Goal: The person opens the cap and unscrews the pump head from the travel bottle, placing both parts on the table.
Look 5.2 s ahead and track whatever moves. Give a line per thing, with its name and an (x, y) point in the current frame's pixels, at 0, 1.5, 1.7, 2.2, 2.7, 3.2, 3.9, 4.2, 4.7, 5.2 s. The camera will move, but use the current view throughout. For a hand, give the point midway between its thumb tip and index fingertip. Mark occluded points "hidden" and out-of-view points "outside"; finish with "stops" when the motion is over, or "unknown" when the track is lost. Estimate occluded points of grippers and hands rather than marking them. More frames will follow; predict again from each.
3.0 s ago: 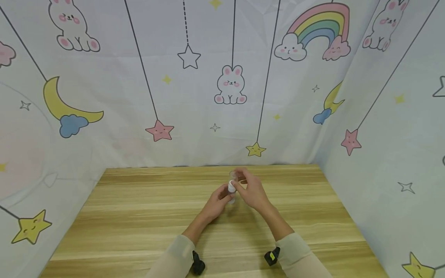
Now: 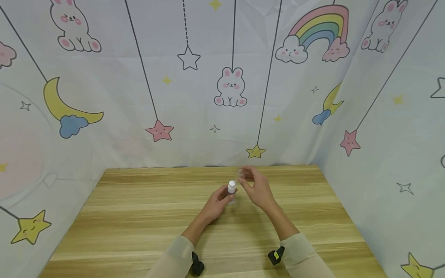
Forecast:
clear plastic cap: (241, 175) (243, 174) (243, 174) (243, 175) (243, 177) (244, 178) (245, 180) (246, 181) stops
right hand: (235, 173) (238, 173) (238, 173) (239, 174) (238, 175) (239, 177) (240, 179) (240, 180) (241, 181) (240, 183)

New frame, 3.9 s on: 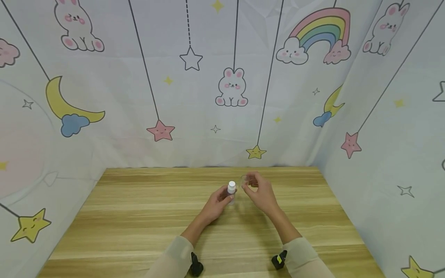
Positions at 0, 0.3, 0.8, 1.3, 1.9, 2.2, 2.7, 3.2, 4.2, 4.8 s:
clear plastic cap: (245, 181) (246, 182) (246, 183) (246, 185) (245, 188) (245, 189) (244, 190) (243, 192) stops
right hand: (240, 180) (240, 180) (241, 182) (240, 184) (239, 186) (240, 188) (239, 190) (239, 191) (238, 192) (237, 195)

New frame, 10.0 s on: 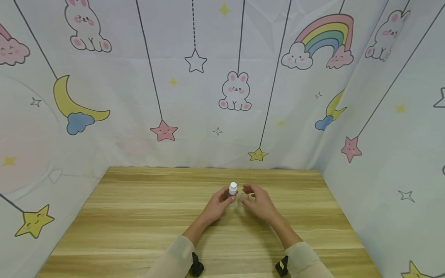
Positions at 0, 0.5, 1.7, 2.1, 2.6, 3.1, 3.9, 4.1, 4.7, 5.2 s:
right hand: (238, 191) (235, 190) (228, 187) stops

